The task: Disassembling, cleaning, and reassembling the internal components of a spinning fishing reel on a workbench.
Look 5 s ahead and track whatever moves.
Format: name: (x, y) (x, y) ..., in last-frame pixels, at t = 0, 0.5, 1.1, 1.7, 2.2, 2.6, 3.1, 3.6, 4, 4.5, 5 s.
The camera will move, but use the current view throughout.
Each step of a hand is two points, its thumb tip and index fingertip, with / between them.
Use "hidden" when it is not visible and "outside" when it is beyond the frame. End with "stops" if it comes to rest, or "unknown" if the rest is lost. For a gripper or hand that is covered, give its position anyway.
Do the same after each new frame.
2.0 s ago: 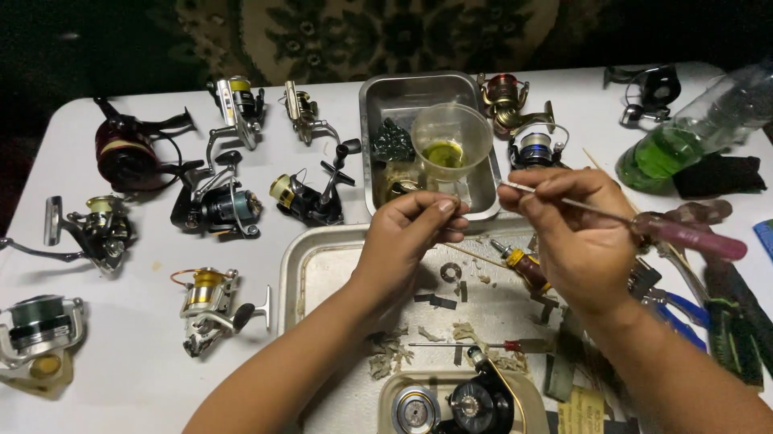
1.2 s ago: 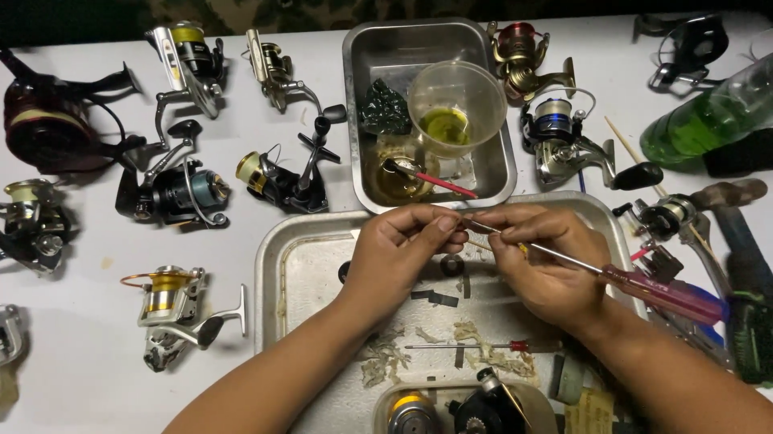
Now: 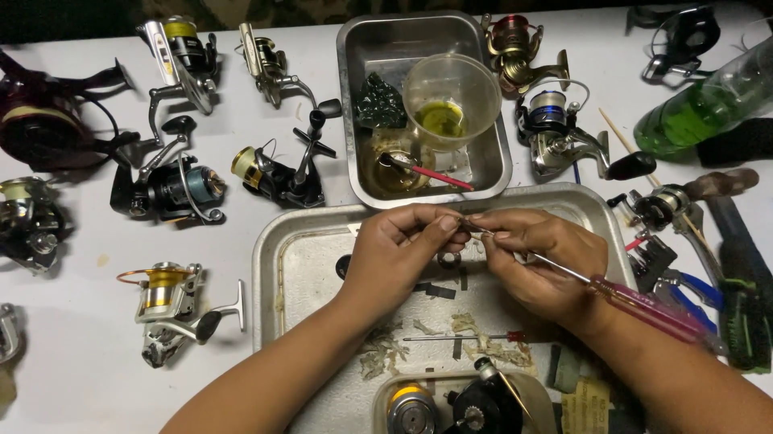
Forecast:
long screwdriver with translucent pink handle: (589, 281) (598, 279) (599, 288) (594, 295) (601, 278) (576, 305) (542, 315) (530, 312) (533, 314) (606, 267) (599, 278)
left hand: (450, 221)/(458, 217) (456, 223)/(462, 216) (456, 224)/(463, 218) (459, 224)/(464, 218) (459, 225)/(466, 225) (463, 231)/(470, 231) (463, 237)/(468, 234) (465, 238)/(469, 231) (465, 235)/(468, 230) (459, 229)/(466, 222) (457, 227)/(463, 223)
right hand: (480, 235)/(497, 247) (485, 236)/(505, 247) (484, 238)/(504, 252) (482, 240)/(501, 254) (491, 236)/(506, 244) (528, 221)/(499, 221) (477, 236)/(474, 233) (474, 235)/(478, 231) (474, 235)/(476, 231) (518, 209)/(511, 209) (496, 229)/(498, 223)

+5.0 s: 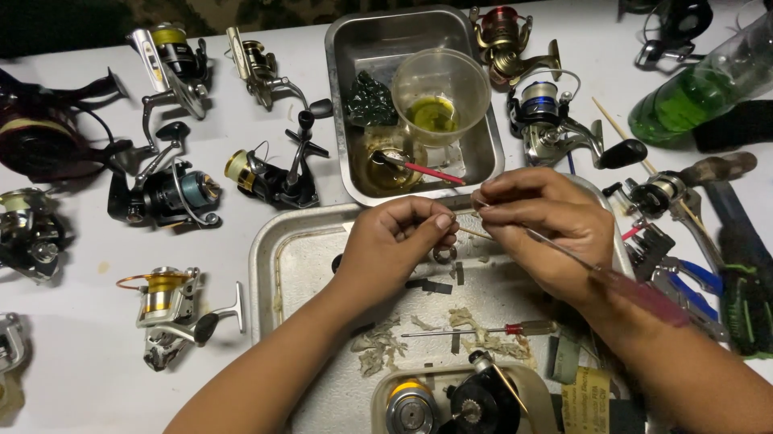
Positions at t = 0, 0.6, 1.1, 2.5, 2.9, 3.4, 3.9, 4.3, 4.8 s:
right hand: (484, 222)/(486, 215) (469, 236)/(482, 236) (472, 233)/(484, 237) (469, 236)/(486, 240) (468, 235)/(484, 240) stops

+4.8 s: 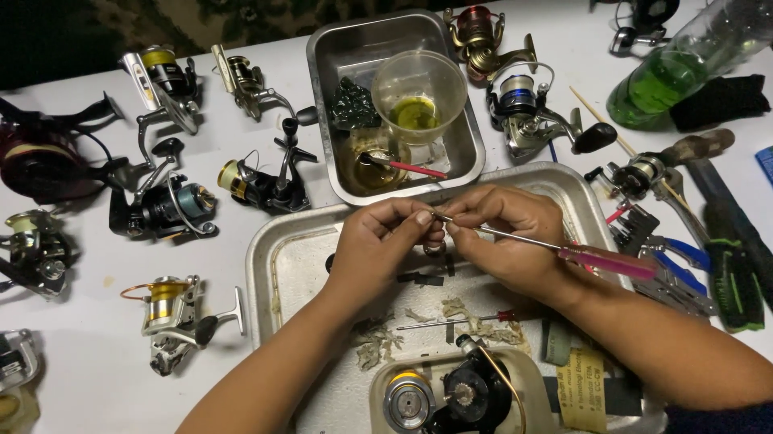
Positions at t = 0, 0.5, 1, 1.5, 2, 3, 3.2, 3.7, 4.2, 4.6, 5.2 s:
long screwdriver with translucent pink handle: (557, 248) (559, 246) (560, 247) (608, 216) (509, 288) (503, 301) stops
tiny metal reel part: (435, 213) (436, 215) (435, 214) (397, 200) (397, 203) (410, 214) (412, 217) (355, 187) (387, 212) (408, 229) (433, 249)
thin red-handled tool: (583, 265) (583, 265) (583, 265) (583, 265) (583, 265) (588, 247) (584, 249) (580, 253) hidden hidden hidden
left hand: (429, 218)/(435, 215) (430, 218)/(437, 214) (427, 214)/(432, 210) (393, 194)/(399, 196) (394, 201)/(402, 202) (407, 213)/(406, 209) (411, 216)/(410, 213) (347, 188)/(347, 181) (352, 296)/(340, 301) (359, 274)/(356, 276) (428, 248)/(425, 251)
right hand: (444, 225)/(459, 227) (445, 225)/(460, 227) (446, 224)/(461, 223) (526, 239)/(521, 214) (528, 320)/(515, 294) (588, 248)/(601, 249) (584, 250)/(599, 251) (587, 244)/(607, 224) (543, 279)/(547, 251) (555, 280)/(554, 253) (539, 269)/(540, 253)

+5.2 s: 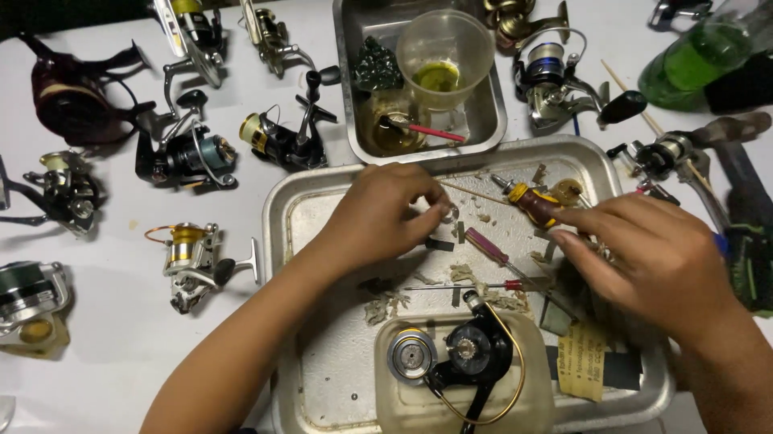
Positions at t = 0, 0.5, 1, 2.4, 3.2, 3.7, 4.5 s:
tiny metal reel part: (451, 209) (467, 168) (472, 171) (465, 167) (477, 181) (477, 180) (473, 174)
left hand: (446, 207)/(443, 210) (458, 166)/(467, 166) (467, 171)/(473, 167) (458, 166)/(466, 165) (469, 188)/(471, 179) (472, 191)/(474, 182) (470, 176)/(474, 171)
right hand: (556, 234)/(559, 218) (476, 169)/(474, 157) (473, 178)/(474, 166) (492, 164)/(491, 157) (488, 175)/(484, 167) (482, 176)/(479, 172) (470, 177)/(473, 176)

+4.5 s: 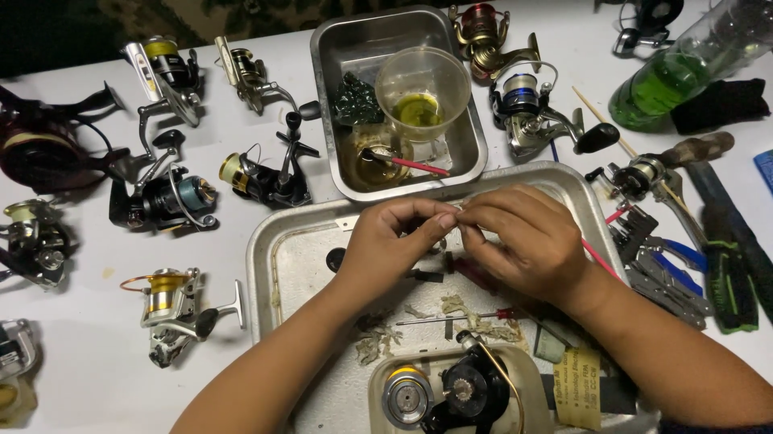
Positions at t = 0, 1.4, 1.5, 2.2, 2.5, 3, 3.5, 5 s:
long screwdriver with translucent pink handle: (502, 297) (526, 264) (541, 229) (590, 218) (578, 238) (573, 253) (575, 252) (579, 253)
tiny metal reel part: (457, 213) (424, 186) (425, 185) (449, 205) (449, 205) (450, 209) stops
left hand: (454, 215)/(457, 208) (418, 188)/(424, 184) (419, 189)/(424, 184) (440, 208)/(451, 205) (441, 208)/(446, 201) (445, 208)/(452, 202) (443, 213)/(448, 206) (443, 217)/(450, 211)
right hand: (454, 219)/(457, 218) (534, 281)/(529, 289) (546, 246)/(536, 251) (496, 216)/(537, 206) (480, 214)/(522, 221) (472, 220)/(506, 247) (475, 218)/(511, 249) (474, 225)/(511, 238)

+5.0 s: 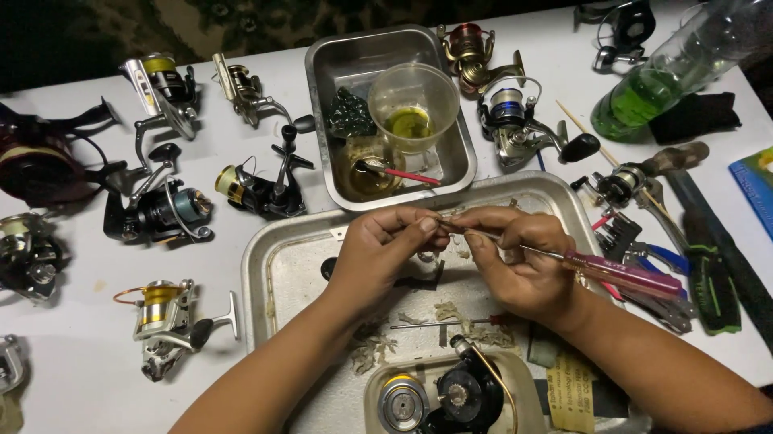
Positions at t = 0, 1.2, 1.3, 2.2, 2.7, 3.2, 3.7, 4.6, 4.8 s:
long screwdriver with translucent pink handle: (562, 257) (572, 242) (573, 244) (537, 236) (526, 221) (539, 208) (537, 214) (547, 218) (549, 217)
tiny metal reel part: (440, 222) (444, 221) (443, 222) (439, 232) (443, 240) (447, 243) stops
left hand: (433, 226)/(440, 220) (435, 225)/(440, 220) (436, 224)/(440, 218) (431, 234)/(439, 227) (436, 240)/(445, 238) (442, 251)/(449, 247) stops
right hand: (462, 233)/(498, 245) (477, 230)/(511, 238) (478, 230)/(512, 236) (461, 239)/(478, 242) (467, 239)/(467, 238) (471, 238)/(476, 240) (468, 238)/(475, 244) (472, 237)/(485, 246) (477, 240)/(492, 249)

